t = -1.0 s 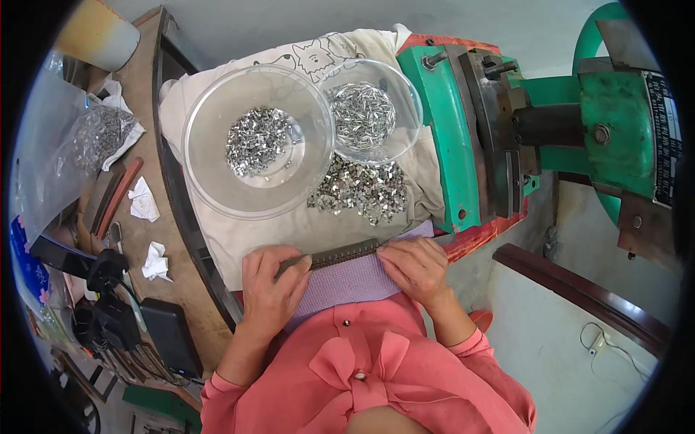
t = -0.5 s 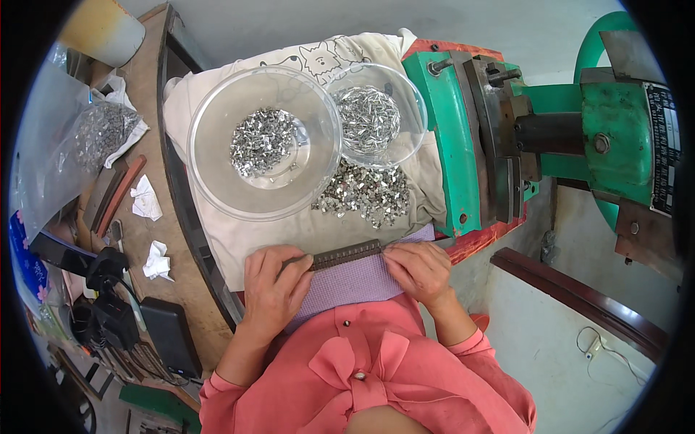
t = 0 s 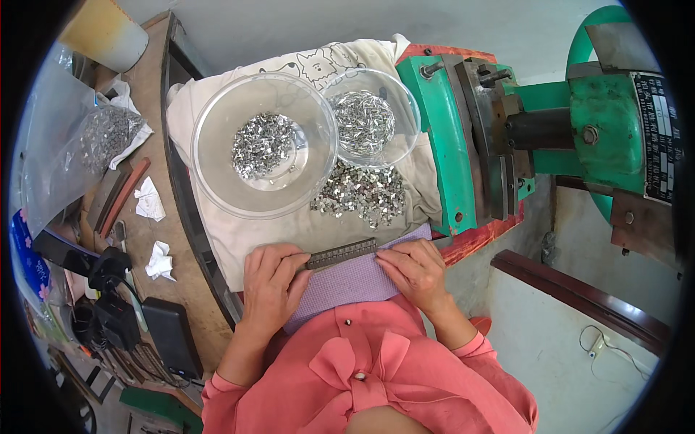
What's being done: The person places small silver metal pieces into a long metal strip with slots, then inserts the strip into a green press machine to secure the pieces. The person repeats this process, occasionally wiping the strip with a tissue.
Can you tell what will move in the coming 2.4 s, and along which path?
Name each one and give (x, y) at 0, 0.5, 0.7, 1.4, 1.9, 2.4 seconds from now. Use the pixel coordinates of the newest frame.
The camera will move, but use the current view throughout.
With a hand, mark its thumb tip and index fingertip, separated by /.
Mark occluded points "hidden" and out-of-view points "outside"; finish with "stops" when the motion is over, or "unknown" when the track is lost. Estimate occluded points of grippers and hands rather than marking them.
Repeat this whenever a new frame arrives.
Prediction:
small thin silver metal piece: hidden hidden hidden (388, 243) (391, 226) (373, 136)
right hand: (380, 261)/(384, 255) (380, 254)/(385, 250) (384, 255)/(389, 250) (396, 239)/(394, 232) (399, 229)/(395, 219) (386, 140)/(385, 129)

